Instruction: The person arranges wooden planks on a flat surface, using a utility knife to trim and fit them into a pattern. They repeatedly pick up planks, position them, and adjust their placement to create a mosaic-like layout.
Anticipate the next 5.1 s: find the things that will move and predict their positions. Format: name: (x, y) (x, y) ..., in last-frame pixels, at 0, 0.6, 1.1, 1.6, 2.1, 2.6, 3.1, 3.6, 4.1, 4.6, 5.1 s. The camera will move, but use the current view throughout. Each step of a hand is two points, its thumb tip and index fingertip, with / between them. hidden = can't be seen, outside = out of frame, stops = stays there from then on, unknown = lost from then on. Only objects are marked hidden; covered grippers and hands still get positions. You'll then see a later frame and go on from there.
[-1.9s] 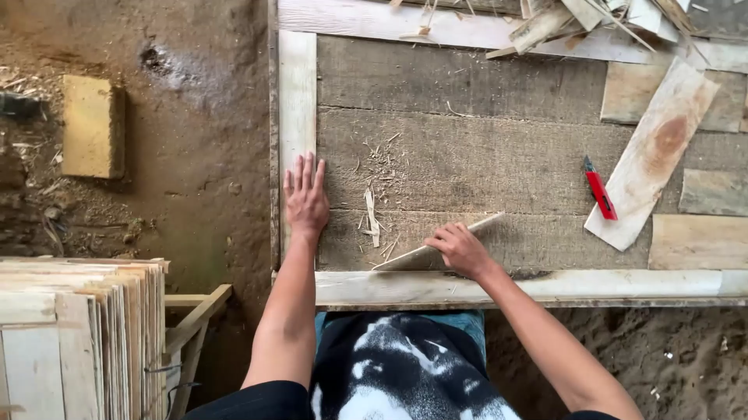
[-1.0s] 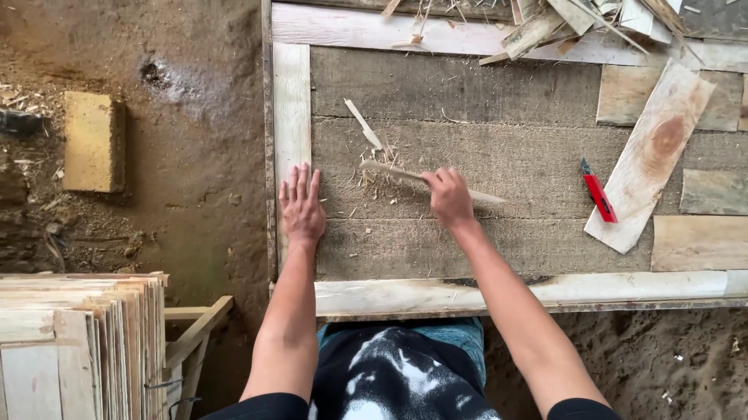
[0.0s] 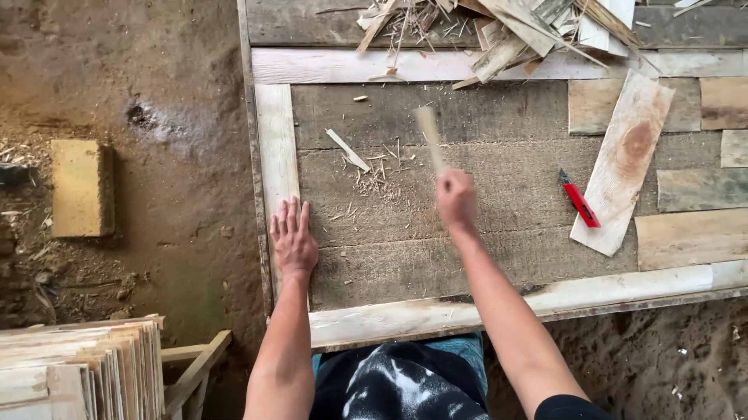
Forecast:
narrow pale wood strip: (439, 163) (409, 198) (418, 192) stops
red utility knife: (579, 201) (579, 201) (579, 201) (568, 196) (639, 212) (638, 225) (638, 227) (593, 243) (571, 231) (511, 174) (574, 163)
wide plank with orange knot: (623, 162) (623, 162) (623, 162) (623, 162) (623, 162) (614, 173) (614, 178) (490, 204) (426, 231) (434, 234) (432, 235)
long thin wood splinter: hidden hidden hidden (524, 44) (524, 44) (524, 44) (524, 44) (512, 67) (504, 96) (567, 79) (567, 79)
left hand: (302, 235)/(308, 202) (300, 234)/(307, 201) (299, 232)/(306, 205) (440, 223)/(449, 209) (546, 219)/(550, 210) (570, 223)/(561, 208) (569, 209)/(555, 196) (449, 199)/(449, 191) (386, 220)/(388, 203) (481, 237)/(469, 190) (475, 239)/(466, 194)
right hand: (442, 178)/(437, 181) (407, 194)/(411, 183) (516, 228)/(521, 221) (558, 209)/(571, 193) (636, 198)/(624, 205) (623, 216)/(621, 215) (625, 218)/(623, 213) (575, 237)/(571, 232) (560, 217)/(552, 224) (505, 186)/(505, 187) (562, 169)/(562, 172)

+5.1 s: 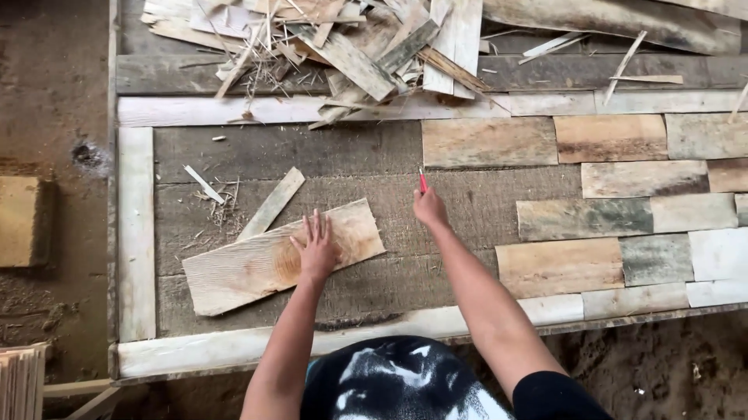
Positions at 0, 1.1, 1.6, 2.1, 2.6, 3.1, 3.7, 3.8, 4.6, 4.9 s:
red utility knife: (424, 189) (374, 217) (378, 237) (390, 263) (397, 263) (394, 265) (393, 265) (392, 265) (414, 284) (421, 284)
left hand: (340, 262)/(328, 218) (353, 256)/(342, 216) (351, 255)/(342, 216) (350, 251)/(342, 213) (351, 253)/(338, 215) (359, 254)/(341, 221) (375, 252)/(366, 222) (374, 252)/(366, 222) (376, 251)/(369, 230) (372, 239)/(373, 236)
right hand: (411, 194)/(420, 198) (369, 235)/(372, 224) (377, 256)/(380, 240) (383, 277)/(387, 270) (390, 278)/(395, 267) (390, 277)/(394, 268) (385, 281)/(391, 274) (387, 280)/(391, 273) (409, 294)/(412, 298) (412, 290)/(413, 283)

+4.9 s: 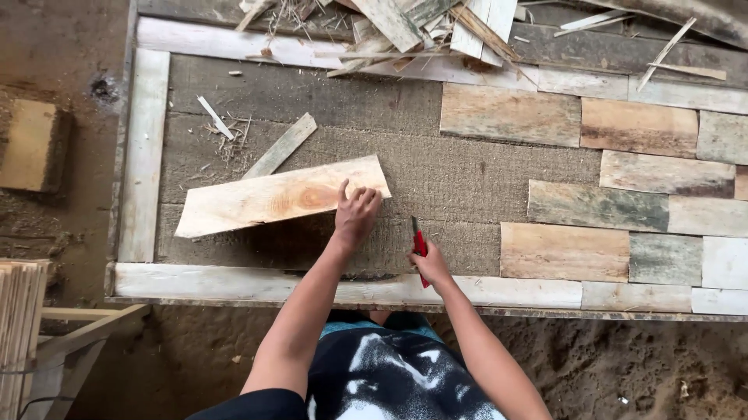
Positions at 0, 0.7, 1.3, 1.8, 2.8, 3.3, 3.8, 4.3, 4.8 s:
red utility knife: (420, 250) (449, 225) (475, 231) (481, 243) (477, 241) (474, 236) (482, 252) (499, 259) (503, 266)
wide plank with orange knot: (283, 196) (330, 212) (375, 220) (377, 222) (376, 228) (376, 227) (383, 231) (401, 239) (402, 241)
left hand: (376, 199)/(378, 196) (400, 179)/(401, 153) (286, 232)/(276, 217) (284, 232)/(280, 222) (283, 234)/(284, 235) (280, 227)/(279, 231) (301, 239)/(286, 230) (321, 247)/(304, 240) (319, 248)/(302, 240)
right hand: (409, 255)/(412, 249) (427, 217)/(432, 214) (461, 238)/(460, 233) (467, 241)/(466, 233) (461, 245)/(462, 238) (460, 245)/(461, 238) (468, 251)/(468, 245) (485, 259)/(485, 253) (489, 265)/(488, 259)

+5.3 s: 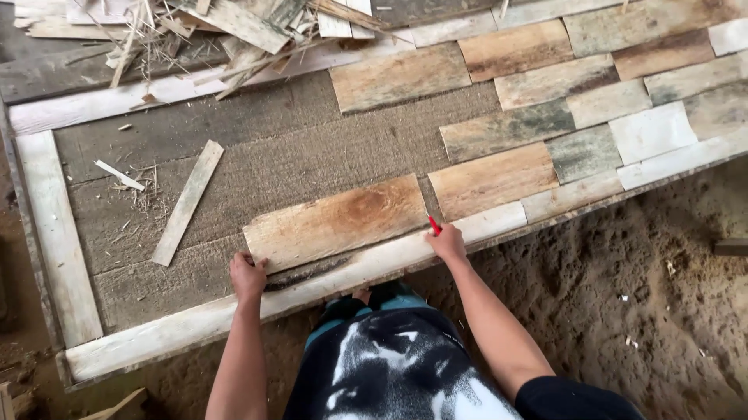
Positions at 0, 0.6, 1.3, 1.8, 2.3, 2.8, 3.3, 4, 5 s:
red utility knife: (436, 229) (447, 226) (444, 221) (439, 219) (445, 185) (474, 216) (514, 206) (566, 170) (561, 172)
left hand: (267, 261)/(250, 259) (270, 262)/(252, 257) (271, 260)/(252, 254) (271, 263)/(251, 256) (274, 260)/(252, 255) (317, 229)/(314, 223) (384, 215)/(387, 209) (432, 207)/(421, 197) (430, 207)/(420, 196)
right hand: (429, 237)/(432, 236) (435, 232)/(439, 234) (435, 230)/(438, 227) (434, 225)/(436, 224) (437, 197)/(444, 180) (463, 220)/(462, 220) (506, 207)/(500, 209) (557, 172)/(550, 167) (550, 173)/(544, 169)

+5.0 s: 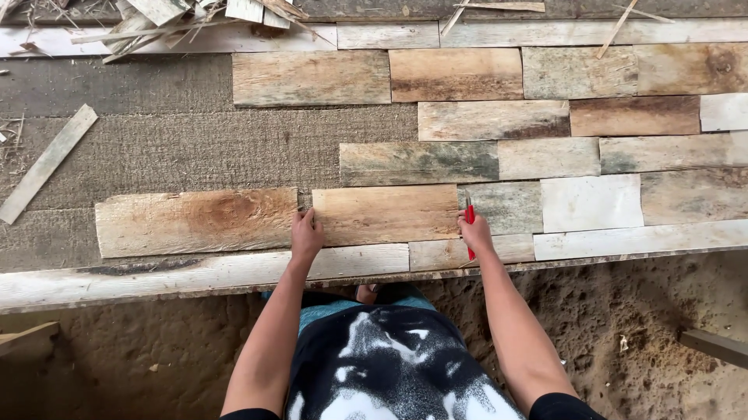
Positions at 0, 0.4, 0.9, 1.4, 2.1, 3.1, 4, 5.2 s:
red utility knife: (470, 223) (470, 224) (469, 224) (470, 222) (348, 222) (308, 231) (323, 229) (323, 233)
wide plank with orange knot: (196, 222) (196, 222) (196, 222) (196, 222) (196, 222) (195, 220) (208, 222) (213, 224)
left hand: (319, 225)/(314, 211) (319, 225)/(313, 209) (320, 225)/(313, 209) (320, 226)/(312, 208) (191, 255)/(182, 242) (143, 242)/(101, 233) (159, 244)/(117, 237) (157, 246)/(123, 236)
right hand: (456, 221)/(455, 215) (458, 222)/(457, 215) (458, 223)/(457, 215) (459, 220)/(460, 214) (333, 228)/(336, 226) (295, 233)/(299, 222) (309, 230)/(313, 226) (310, 237)/(313, 232)

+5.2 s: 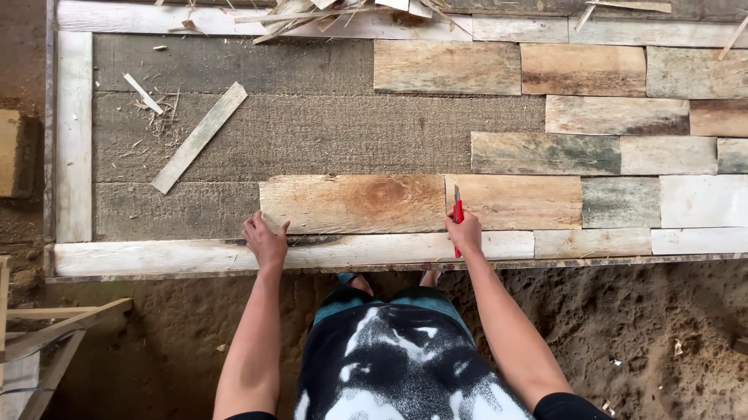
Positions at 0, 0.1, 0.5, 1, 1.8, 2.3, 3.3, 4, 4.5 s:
red utility knife: (458, 217) (452, 217) (448, 220) (441, 230) (442, 230) (441, 230) (452, 222) (453, 228) (431, 227)
left hand: (289, 224)/(261, 213) (281, 228)/(263, 217) (270, 236)/(264, 228) (263, 243)/(255, 238) (265, 242)/(258, 238) (265, 231)/(263, 232) (285, 229)/(264, 207) (282, 222)/(258, 208) (287, 260)/(291, 253)
right hand: (446, 221)/(445, 216) (441, 223)/(442, 218) (435, 228)/(440, 220) (428, 240)/(433, 230) (428, 239)/(432, 230) (428, 240)/(432, 230) (436, 233)/(449, 219) (435, 232)/(451, 218) (418, 228)/(421, 231)

